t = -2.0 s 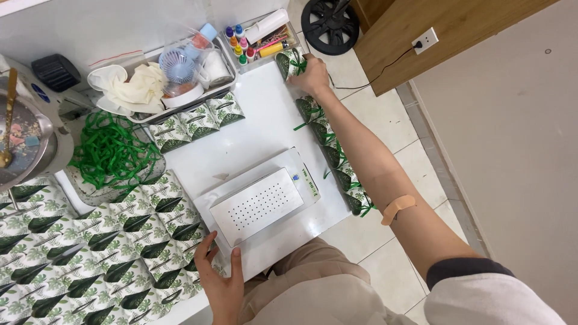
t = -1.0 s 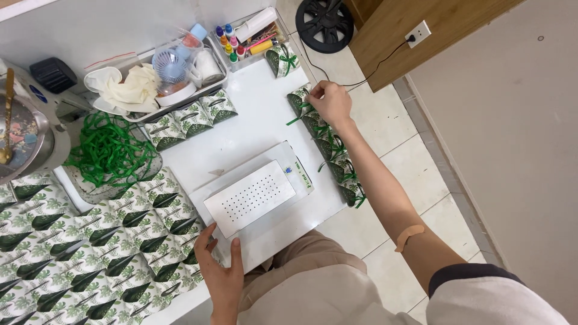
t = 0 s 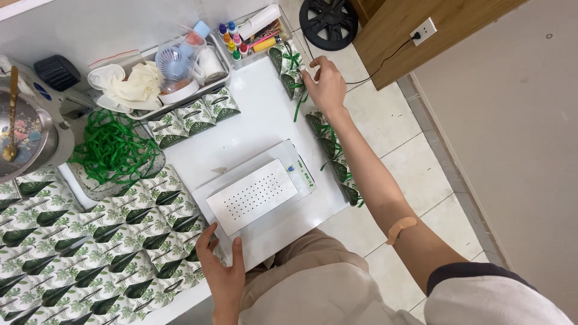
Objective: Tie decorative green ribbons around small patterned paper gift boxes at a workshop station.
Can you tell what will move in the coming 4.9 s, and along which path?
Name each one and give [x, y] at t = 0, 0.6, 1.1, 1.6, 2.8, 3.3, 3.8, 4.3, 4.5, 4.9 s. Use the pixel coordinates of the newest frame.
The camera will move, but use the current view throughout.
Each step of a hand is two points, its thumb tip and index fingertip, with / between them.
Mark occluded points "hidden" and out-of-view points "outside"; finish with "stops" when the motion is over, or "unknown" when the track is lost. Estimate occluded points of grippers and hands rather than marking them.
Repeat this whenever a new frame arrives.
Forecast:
leaf-patterned gift box with green bow: [319, 124] [318, 124] [318, 124] [319, 119] [305, 108] [303, 107] [307, 107] [312, 110] stops
left hand: [238, 238]/[213, 225] [236, 242]/[210, 229] [233, 242]/[209, 230] [231, 244]/[206, 232] [231, 246]/[209, 234] [231, 245]/[209, 234] [231, 246]/[211, 234] [238, 242]/[218, 230] [239, 246]/[218, 234] [237, 251]/[216, 239]
right hand: [303, 76]/[311, 70] [294, 108]/[306, 107] [296, 105]/[294, 101] [318, 94]/[319, 94] [311, 101]/[314, 100] [308, 98]/[312, 97] [309, 98]/[320, 94] [332, 142]/[340, 132] [335, 138]/[342, 130] [337, 133]/[338, 130]

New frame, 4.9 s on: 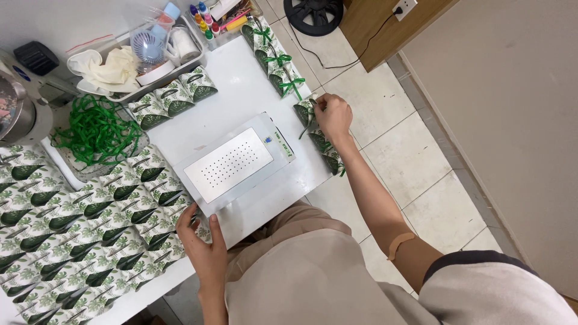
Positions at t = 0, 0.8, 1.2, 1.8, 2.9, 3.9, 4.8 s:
leaf-patterned gift box with green bow: [307, 112] [295, 102] stops
leaf-patterned gift box with green bow: [321, 141] [321, 141] [321, 141] hidden [317, 136] [318, 135] [307, 122]
left hand: [214, 216]/[193, 205] [211, 217]/[191, 207] [212, 216]/[191, 206] [217, 215]/[197, 204] [216, 223]/[196, 213] [213, 230]/[193, 221] [215, 230]/[197, 220]
right hand: [317, 106]/[319, 103] [307, 95]/[306, 92] [305, 94]/[305, 91] [298, 126]/[297, 113] [315, 131]/[324, 121] [326, 128]/[327, 125] [316, 118]/[317, 114]

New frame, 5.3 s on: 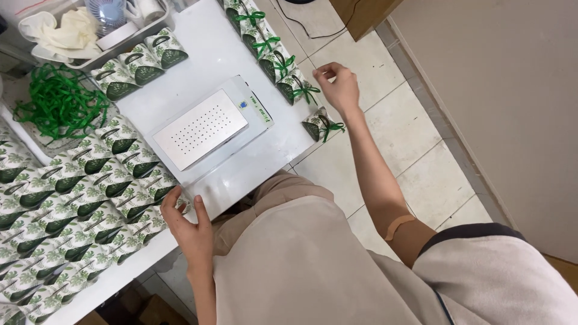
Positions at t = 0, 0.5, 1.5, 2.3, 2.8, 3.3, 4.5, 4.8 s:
leaf-patterned gift box with green bow: [319, 125] [320, 124] [310, 109] [308, 109] [310, 110] [307, 114] stops
leaf-patterned gift box: [167, 49] [167, 49] [167, 49] [167, 49] [167, 49] [167, 49] [177, 75] [159, 114]
left hand: [198, 198]/[179, 188] [210, 179]/[194, 168] [209, 195]/[192, 185] [209, 193]/[194, 184] [209, 194]/[194, 184] [183, 196]/[170, 188] [196, 185]/[184, 175] [194, 192]/[182, 181]
right hand: [315, 73]/[320, 73] [324, 128]/[331, 121] [320, 107]/[325, 104] [317, 107]/[321, 104] [318, 108]/[326, 104] [254, 121]/[252, 114] [186, 61]/[182, 45] [177, 86]/[174, 78]

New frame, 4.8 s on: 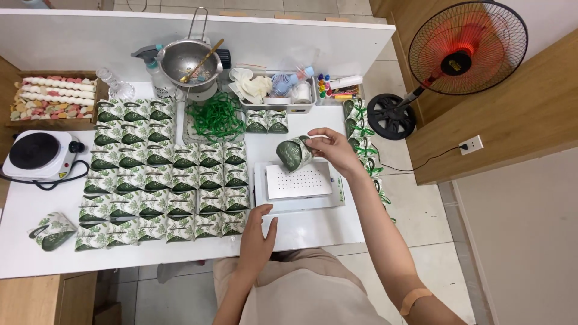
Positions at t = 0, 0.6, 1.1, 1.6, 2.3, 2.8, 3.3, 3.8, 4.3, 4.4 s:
leaf-patterned gift box: [294, 153] [291, 174] [289, 162] [289, 162] [289, 162] [289, 162] [289, 162] [289, 162] [290, 157] [290, 157]
green ribbon strand: hidden hidden hidden hidden [224, 58] [336, 132] [322, 171] [303, 194] [305, 155] [301, 153]
left hand: [275, 220]/[270, 207] [274, 223]/[268, 212] [240, 176]/[236, 172] [209, 129]/[200, 132] [212, 45]/[211, 40] [331, 128]/[327, 120] [307, 174]/[303, 166] [302, 160]/[287, 154] [280, 163]/[278, 152] [282, 162]/[281, 151]
right hand: [310, 142]/[308, 136] [297, 165]/[303, 161] [310, 157]/[311, 157] [322, 154]/[321, 155] [328, 160]/[326, 162] [355, 126]/[348, 97] [331, 160]/[327, 159] [299, 174]/[297, 173] [308, 153]/[309, 154] [303, 150]/[305, 152]

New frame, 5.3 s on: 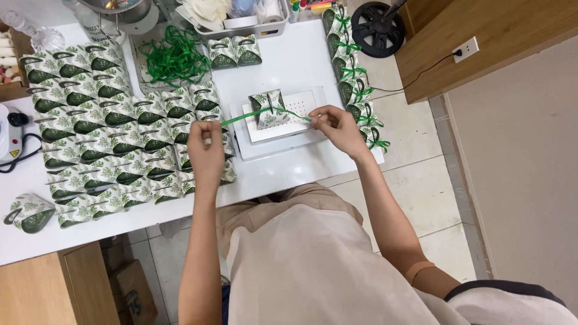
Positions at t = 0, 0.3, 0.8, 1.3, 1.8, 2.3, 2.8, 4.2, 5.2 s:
green ribbon strand: [268, 108] [270, 107] [273, 110] [273, 109] [275, 109] [276, 115] [278, 115] [277, 109] [273, 108]
left hand: [219, 123]/[217, 132] [188, 135]/[192, 142] [297, 164]/[295, 152] [294, 155]/[293, 149] [298, 159]/[295, 145] [294, 162]/[297, 152] [291, 155]/[290, 148] [285, 161]/[283, 158] [214, 126]/[211, 124]
right hand: [314, 122]/[311, 117] [326, 130]/[320, 126] [306, 153]/[302, 140] [310, 151]/[309, 140] [305, 157]/[307, 139] [301, 144]/[295, 139] [298, 142]/[300, 145] [293, 135]/[290, 134] [331, 91]/[327, 93]

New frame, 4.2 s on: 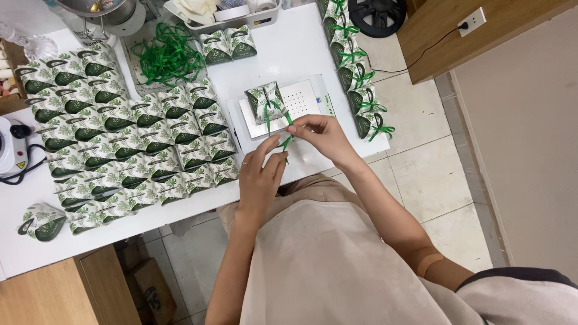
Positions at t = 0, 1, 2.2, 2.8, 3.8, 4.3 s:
left hand: [285, 159]/[283, 156] [213, 127]/[209, 126] [215, 121]/[199, 121] [269, 112]/[259, 95] [263, 111]/[261, 109] [266, 129]/[258, 122]
right hand: [291, 132]/[288, 131] [329, 83]/[325, 86] [322, 95]/[322, 91] [281, 109]/[279, 100] [279, 105]/[283, 103] [296, 115]/[294, 117]

